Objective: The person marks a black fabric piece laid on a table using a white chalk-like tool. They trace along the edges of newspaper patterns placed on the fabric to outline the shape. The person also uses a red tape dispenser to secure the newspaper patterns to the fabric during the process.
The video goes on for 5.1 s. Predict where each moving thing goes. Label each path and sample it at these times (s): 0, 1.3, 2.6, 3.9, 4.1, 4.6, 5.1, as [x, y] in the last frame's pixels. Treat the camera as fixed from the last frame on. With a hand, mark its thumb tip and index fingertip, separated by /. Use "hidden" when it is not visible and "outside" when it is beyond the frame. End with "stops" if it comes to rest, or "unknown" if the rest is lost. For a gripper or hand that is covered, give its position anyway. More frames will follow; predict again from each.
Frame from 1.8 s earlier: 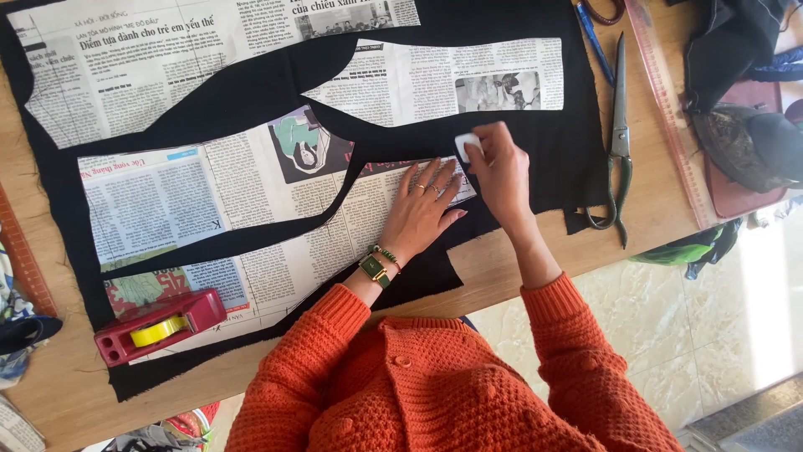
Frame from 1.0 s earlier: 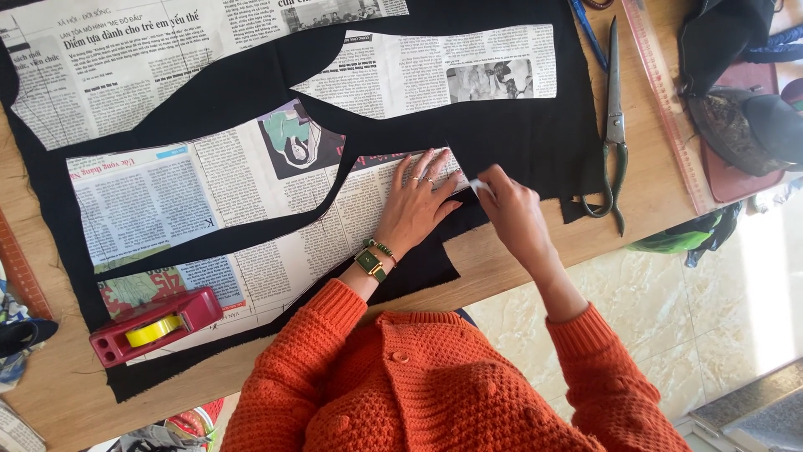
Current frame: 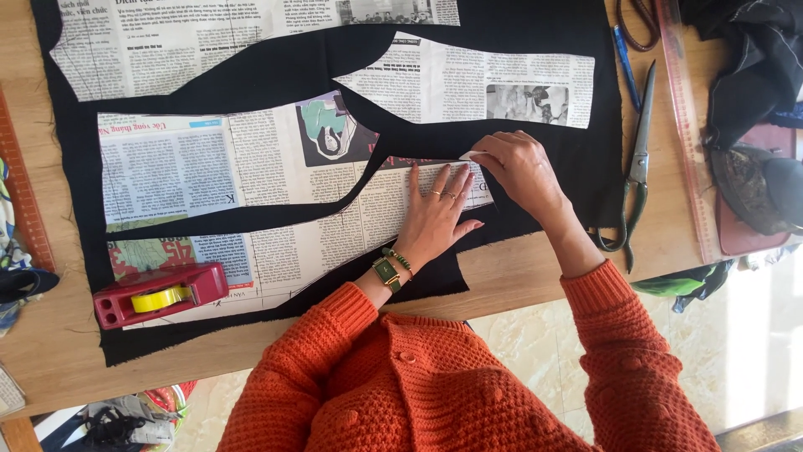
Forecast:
white tailor's chalk: [470, 156] [407, 153] hidden [304, 224] [317, 205] [336, 202] [371, 189]
left hand: [483, 221]/[472, 176] [450, 198]/[452, 184] [453, 202]/[446, 169] [454, 219]/[444, 199] [446, 230]/[434, 214] [358, 270]/[330, 238] [385, 272]/[365, 234]
right hand: [470, 156]/[472, 156] [407, 157]/[411, 156] [401, 140]/[411, 146] [307, 226]/[306, 221] [313, 212]/[316, 204] [330, 211]/[328, 204] [366, 194]/[365, 187]

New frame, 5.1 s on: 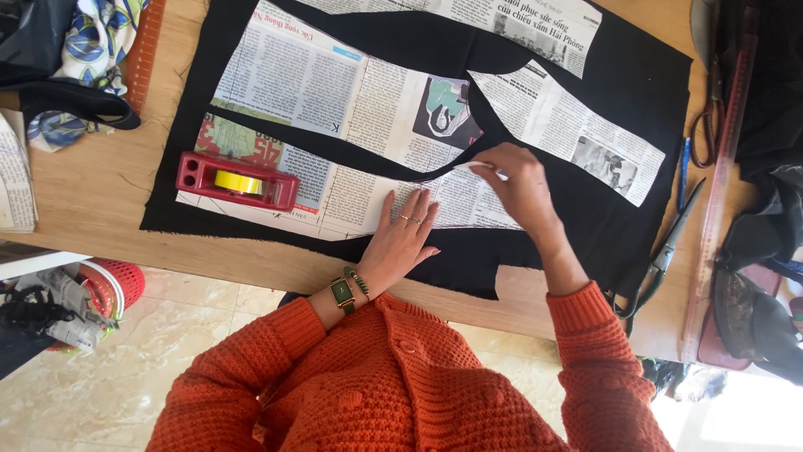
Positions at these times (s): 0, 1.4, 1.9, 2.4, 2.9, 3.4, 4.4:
white tailor's chalk: [473, 166] [361, 164] [354, 158] [328, 154] [287, 127] [288, 138] [143, 52]
left hand: [439, 246]/[438, 205] [438, 258]/[432, 212] [384, 224]/[358, 183] [383, 233]/[353, 182] [354, 220]/[343, 186] [200, 142]/[219, 138] [203, 153]/[217, 131]
right hand: [466, 168]/[469, 162] [359, 170]/[363, 163] [355, 161]/[361, 156] [328, 158]/[332, 153] [289, 131]/[296, 123] [290, 142]/[295, 137] [145, 57]/[154, 52]

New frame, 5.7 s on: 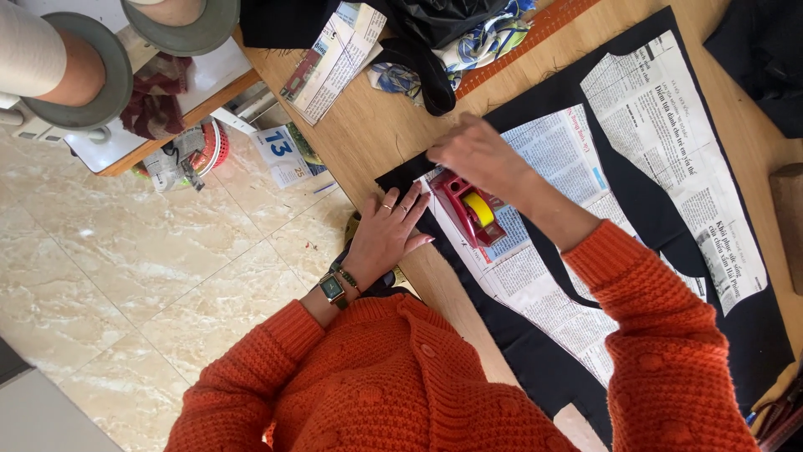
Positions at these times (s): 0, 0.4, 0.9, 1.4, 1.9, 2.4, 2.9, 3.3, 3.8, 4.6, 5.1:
white tailor's chalk: hidden [451, 156] [454, 138] [468, 132] [485, 125] [430, 159] [461, 151] [434, 160] [437, 163] [457, 197] [450, 216]
red tape dispenser with yellow tape: [469, 208] [469, 208] [469, 208] [469, 208] [469, 208] [464, 208] [478, 205] [485, 204] stops
left hand: [432, 239]/[427, 197] [418, 214]/[430, 189] [414, 211]/[429, 180] [417, 205]/[437, 172] [414, 203]/[433, 176] [423, 209]/[428, 184] [425, 215]/[426, 184] [421, 218]/[426, 188] [418, 221]/[425, 189] [411, 225]/[427, 193] [408, 224]/[428, 206]
right hand: [443, 161]/[445, 170] [453, 153]/[457, 157] [460, 152]/[464, 155] [481, 141]/[483, 147] [487, 129]/[492, 136] [437, 160]/[438, 158] [464, 152]/[469, 151] [436, 165]/[441, 151] [437, 168]/[445, 154] [447, 203]/[466, 185] [443, 219]/[448, 212]

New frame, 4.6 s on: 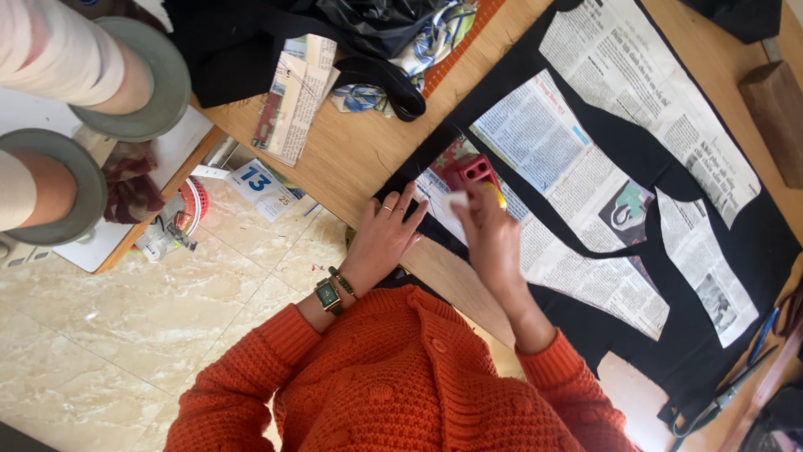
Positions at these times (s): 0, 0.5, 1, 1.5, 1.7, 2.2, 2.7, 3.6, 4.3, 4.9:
white tailor's chalk: [457, 200] [453, 216] [446, 217] [467, 256] [478, 267] [473, 291] [496, 327] [500, 271] [514, 287] [435, 209]
left hand: [418, 235]/[425, 201] [416, 236]/[430, 214] [415, 235]/[429, 215] [417, 235]/[431, 214] [419, 238]/[431, 215] [446, 276]/[462, 247] [462, 305]/[475, 276] [466, 278]/[486, 265] [456, 280]/[477, 262] [406, 208]/[422, 194]
right hand: [449, 208]/[462, 186] [447, 221]/[451, 213] [444, 219]/[447, 213] [468, 261]/[464, 253] [480, 265]/[480, 251] [474, 292]/[477, 274] [499, 329]/[503, 323] [507, 279]/[504, 276] [515, 290]/[518, 287] [436, 213]/[435, 208]

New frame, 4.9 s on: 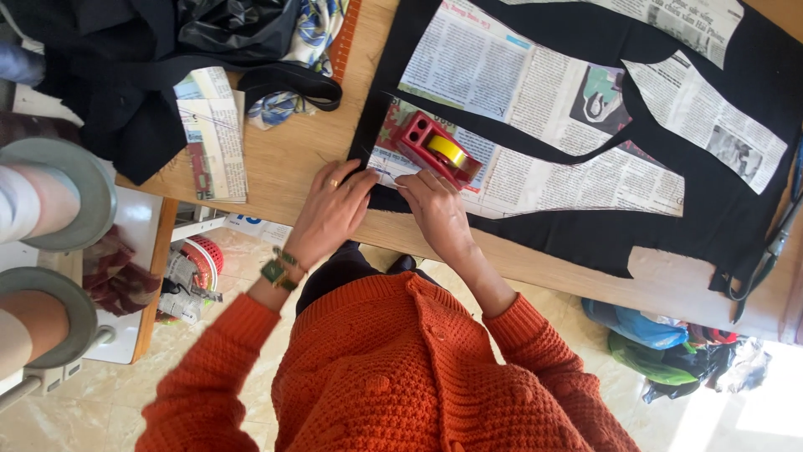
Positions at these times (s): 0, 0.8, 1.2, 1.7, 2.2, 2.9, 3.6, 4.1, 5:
white tailor's chalk: [395, 185] [364, 171] [434, 212] [520, 262] [502, 243] [493, 230] [550, 218] [538, 218] [580, 220]
left hand: [369, 195]/[378, 174] [370, 172]/[374, 156] [372, 177]/[373, 157] [485, 167]/[495, 160] [477, 220]/[500, 208] [484, 216]/[541, 205] [476, 219]/[543, 207] [486, 219]/[555, 205] [555, 206]/[586, 207]
right hand: [398, 188]/[395, 183] [366, 179]/[363, 176] [467, 210]/[460, 207] [535, 262]/[527, 260] [502, 244]/[516, 241] [491, 230]/[494, 228] [550, 218]/[555, 217] [534, 217]/[540, 217] [580, 220]/[585, 222]

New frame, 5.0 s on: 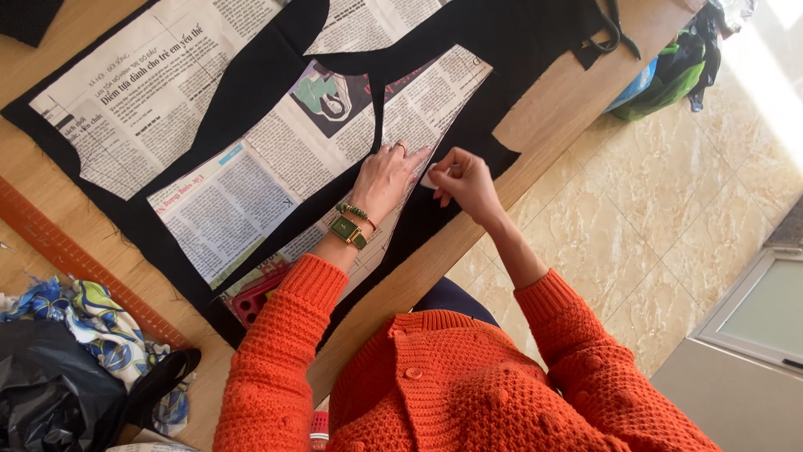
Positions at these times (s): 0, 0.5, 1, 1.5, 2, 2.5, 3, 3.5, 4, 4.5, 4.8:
white tailor's chalk: [429, 177] [458, 124] [450, 139] [485, 92] [472, 104] [487, 84] [492, 76] [510, 27] [456, 38] [450, 46] [445, 51]
left hand: [412, 176]/[428, 150] [417, 176]/[435, 136] [431, 126]/[452, 113] [439, 117]/[459, 112] [446, 98]/[471, 86] [448, 101]/[478, 78] [454, 106]/[483, 77] [457, 105]/[463, 78] [467, 109]/[465, 72] stops
right hand: [429, 178]/[434, 173] [463, 121]/[463, 117] [448, 139]/[453, 135] [491, 87]/[493, 84] [474, 101]/[477, 97] [491, 79]/[495, 76] [499, 73]/[499, 66] [508, 30]/[519, 28] [460, 37]/[462, 32] [454, 44]/[457, 40] [449, 48]/[458, 47]

